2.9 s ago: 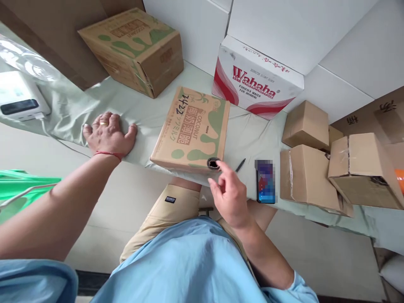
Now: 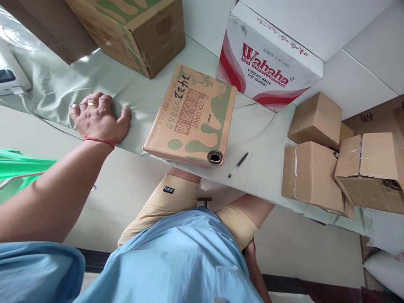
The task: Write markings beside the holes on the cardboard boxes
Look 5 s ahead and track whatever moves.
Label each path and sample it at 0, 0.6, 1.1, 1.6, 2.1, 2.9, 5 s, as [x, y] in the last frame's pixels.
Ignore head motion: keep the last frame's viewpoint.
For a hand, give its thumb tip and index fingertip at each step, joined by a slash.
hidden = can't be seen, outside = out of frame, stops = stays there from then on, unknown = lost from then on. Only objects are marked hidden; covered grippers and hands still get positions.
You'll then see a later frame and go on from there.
green-printed coconut carton marked 2422: [193, 118] [193, 118] [193, 118] [193, 118] [194, 120] [211, 129] [208, 148]
black smartphone: hidden [258, 272] [274, 186] [271, 169] [261, 175] stops
left hand: [133, 109]/[113, 98] [131, 109]/[114, 98] [130, 109]/[113, 99] [133, 108]/[121, 101] [130, 106]/[158, 115] [164, 160]/[176, 135] [215, 220]/[234, 210]

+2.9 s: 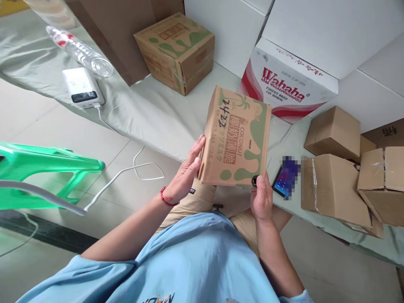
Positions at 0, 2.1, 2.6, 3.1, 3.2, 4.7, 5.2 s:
green-printed coconut carton marked 2422: [236, 137] [233, 153] [230, 155] [242, 153] [245, 151] hidden [286, 188]
left hand: [202, 160]/[209, 141] [242, 216]/[260, 207] [194, 180]/[191, 185] [216, 192]/[219, 198] [220, 189]/[220, 200] unknown

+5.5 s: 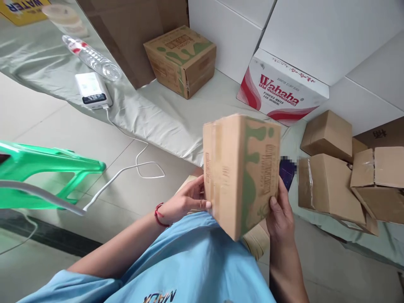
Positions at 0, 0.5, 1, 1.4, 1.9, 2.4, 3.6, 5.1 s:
green-printed coconut carton marked 2422: [241, 173] [220, 154] [229, 151] [245, 152] [236, 149] [239, 144] stops
black pen with clear barrel: hidden [260, 162] [260, 162] hidden hidden hidden [303, 180] [281, 181]
left hand: [212, 205]/[222, 180] [191, 187]/[200, 162] [227, 190]/[245, 171] [224, 191]/[239, 173] [203, 172]/[211, 158] [243, 182]/[249, 172] [257, 185]/[259, 156] [256, 184]/[257, 155]
right hand: [271, 196]/[276, 176] [254, 194]/[253, 176] [224, 190]/[221, 204] [264, 190]/[268, 198] [259, 171]/[257, 169] [262, 168]/[259, 167] [282, 177]/[278, 179] [255, 180]/[253, 182]

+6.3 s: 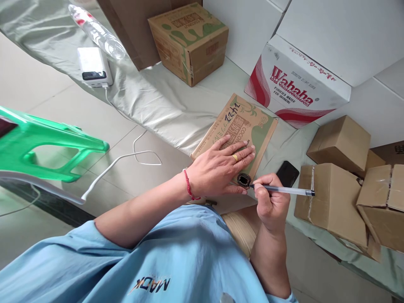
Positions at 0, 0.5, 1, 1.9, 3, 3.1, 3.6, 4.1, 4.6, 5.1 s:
black smartphone: [287, 175] [287, 175] [287, 175] [287, 175] [283, 181] [283, 181] [284, 185] [283, 184] [279, 195] [257, 205]
left hand: [247, 193]/[256, 156] [247, 192]/[256, 156] [248, 193]/[255, 156] [249, 188]/[255, 156] [252, 187]/[255, 155] [257, 183]/[256, 157] [211, 164]/[217, 158] [241, 149]/[242, 150] [244, 155]/[247, 142] [246, 155]/[250, 141]
right hand: [258, 184]/[254, 190] [260, 183]/[256, 188] [259, 177]/[255, 182] [248, 177]/[246, 180] [268, 186]/[296, 189] [265, 186]/[293, 189] [271, 192]/[294, 193] [270, 188]/[291, 190] [269, 201]/[284, 196] [236, 214]/[272, 202]

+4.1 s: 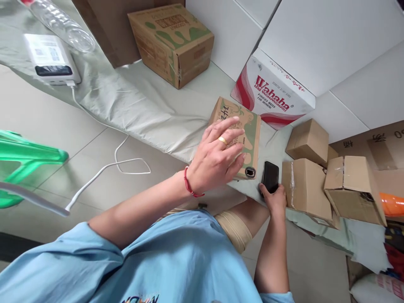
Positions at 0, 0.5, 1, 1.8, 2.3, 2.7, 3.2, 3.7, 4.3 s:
green-printed coconut carton marked 2422: [234, 139] [234, 139] [234, 139] [234, 139] [234, 139] [229, 140] [170, 111] [120, 81] [120, 81]
black smartphone: [270, 179] [268, 189] [254, 200] [266, 195] [269, 184] stops
left hand: [240, 153]/[240, 153] [240, 157]/[241, 145] [242, 157]/[243, 144] [245, 157]/[242, 145] [238, 149]/[237, 141] [200, 158]/[202, 146] [131, 130]/[135, 118] unknown
right hand: [259, 184]/[275, 184] [260, 195]/[271, 190] [236, 212]/[266, 196] [248, 204]/[274, 194] [258, 189]/[275, 188] [266, 183]/[261, 173] [187, 164]/[201, 139] [179, 168]/[177, 159] [279, 208]/[274, 206]

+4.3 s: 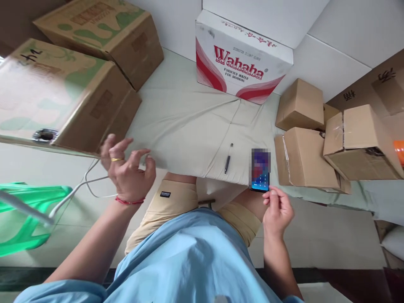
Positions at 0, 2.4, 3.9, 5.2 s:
small plain taped cardboard box: [363, 143] hidden [206, 139] [239, 132]
left hand: [153, 157]/[152, 155] [187, 152]/[182, 143] [181, 158]/[192, 152] [207, 154]/[201, 135]

